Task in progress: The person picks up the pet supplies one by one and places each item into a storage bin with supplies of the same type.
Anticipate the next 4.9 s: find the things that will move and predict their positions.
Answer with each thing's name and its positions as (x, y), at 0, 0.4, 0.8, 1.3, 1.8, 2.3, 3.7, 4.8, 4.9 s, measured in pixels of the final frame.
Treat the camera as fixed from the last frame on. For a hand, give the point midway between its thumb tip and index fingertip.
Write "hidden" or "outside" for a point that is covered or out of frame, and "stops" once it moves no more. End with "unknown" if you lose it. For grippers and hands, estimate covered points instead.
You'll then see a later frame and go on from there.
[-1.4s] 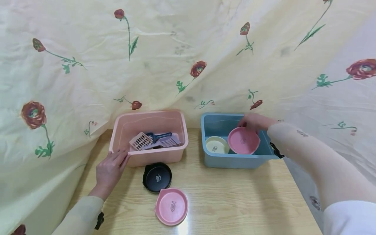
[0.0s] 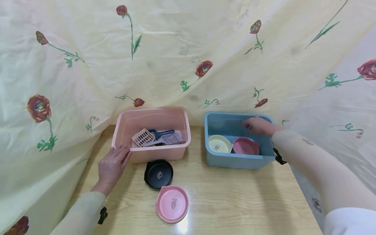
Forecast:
pink cat-ear pet bowl: (173, 204) (173, 204) (173, 204) (173, 204) (173, 204) (173, 204) (174, 202) (181, 200) (183, 199)
right hand: (251, 130) (237, 127) (216, 144) (192, 165) (183, 173) (181, 182) (183, 188) (187, 183) (189, 182)

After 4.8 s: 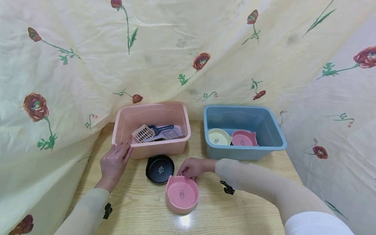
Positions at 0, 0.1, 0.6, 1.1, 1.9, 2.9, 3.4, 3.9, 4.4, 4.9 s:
pink cat-ear pet bowl: (182, 194) (184, 193) (197, 171) (225, 138) (247, 127) hidden (243, 139) stops
left hand: (137, 147) (137, 147) (137, 147) (137, 148) (137, 147) (137, 148) (137, 147) (136, 146) (136, 154) (144, 163)
right hand: (188, 178) (189, 176) (202, 154) (228, 122) (250, 118) unknown

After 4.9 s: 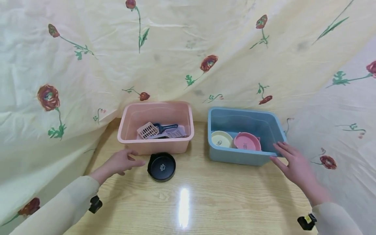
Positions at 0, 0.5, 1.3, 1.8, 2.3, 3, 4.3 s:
black paw-print pet bowl: (162, 166) (162, 166) (162, 166) (166, 169) (176, 174) (180, 177) (180, 178)
left hand: (147, 159) (152, 158) (157, 160) (162, 162) (175, 164) (180, 168) (179, 169)

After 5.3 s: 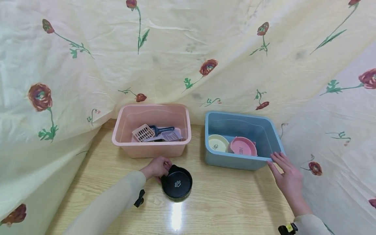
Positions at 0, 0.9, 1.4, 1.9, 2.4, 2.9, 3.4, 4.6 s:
black paw-print pet bowl: (177, 183) (186, 166) (193, 141) (210, 128) (223, 131) (224, 138) (223, 141) (222, 141)
left hand: (175, 173) (186, 149) (194, 124) (211, 112) (228, 116) (234, 124) (233, 129) (232, 125)

